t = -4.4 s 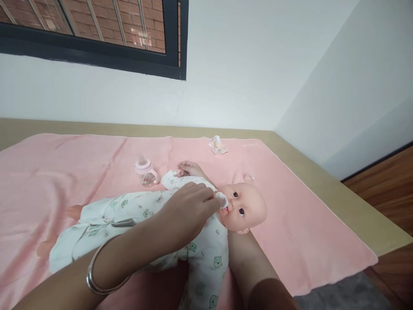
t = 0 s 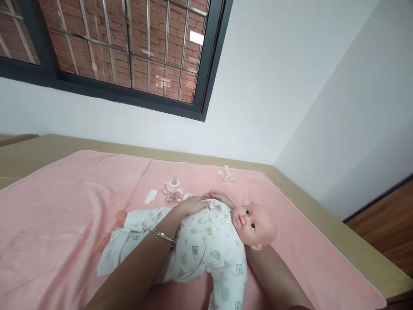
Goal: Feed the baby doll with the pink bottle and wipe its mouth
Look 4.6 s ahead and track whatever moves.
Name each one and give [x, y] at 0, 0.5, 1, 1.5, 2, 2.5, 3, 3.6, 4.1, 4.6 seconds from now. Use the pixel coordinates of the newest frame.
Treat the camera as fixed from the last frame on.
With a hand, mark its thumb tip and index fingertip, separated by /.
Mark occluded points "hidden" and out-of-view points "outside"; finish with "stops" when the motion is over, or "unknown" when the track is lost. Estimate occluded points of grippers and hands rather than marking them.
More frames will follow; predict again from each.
baby doll in white printed onesie: hidden hidden [197, 244] [193, 236] stops
pink baby bottle: [173, 191] [173, 191] [173, 191] [173, 191] [173, 191] [173, 191] [171, 192] [232, 183] [241, 201] [240, 200]
clear bottle cap: [255, 205] [255, 205] [255, 205] [255, 205] [256, 200] [181, 172] [171, 180] hidden hidden hidden

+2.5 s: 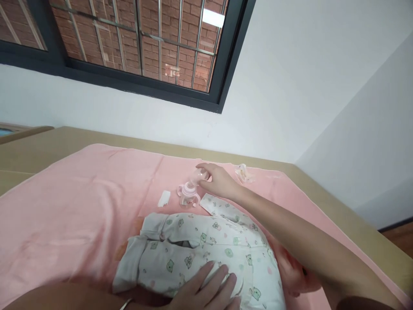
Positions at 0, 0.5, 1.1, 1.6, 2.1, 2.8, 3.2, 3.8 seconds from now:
pink baby bottle: [188, 194] [186, 196] [256, 189] [265, 209] [264, 209] [264, 206] [263, 207] [261, 204]
clear bottle cap: [199, 176] [187, 184] hidden hidden hidden hidden hidden hidden
left hand: [233, 307]/[238, 292] [232, 309]/[238, 293] outside/[238, 297] outside/[237, 300] outside/[236, 299] outside/[236, 302] stops
right hand: [200, 182]/[196, 168] [190, 198]/[187, 186] [262, 186]/[263, 179] [273, 206]/[273, 198] [270, 212]/[274, 204] [271, 202]/[272, 194] [269, 202]/[269, 193] [268, 199]/[270, 193]

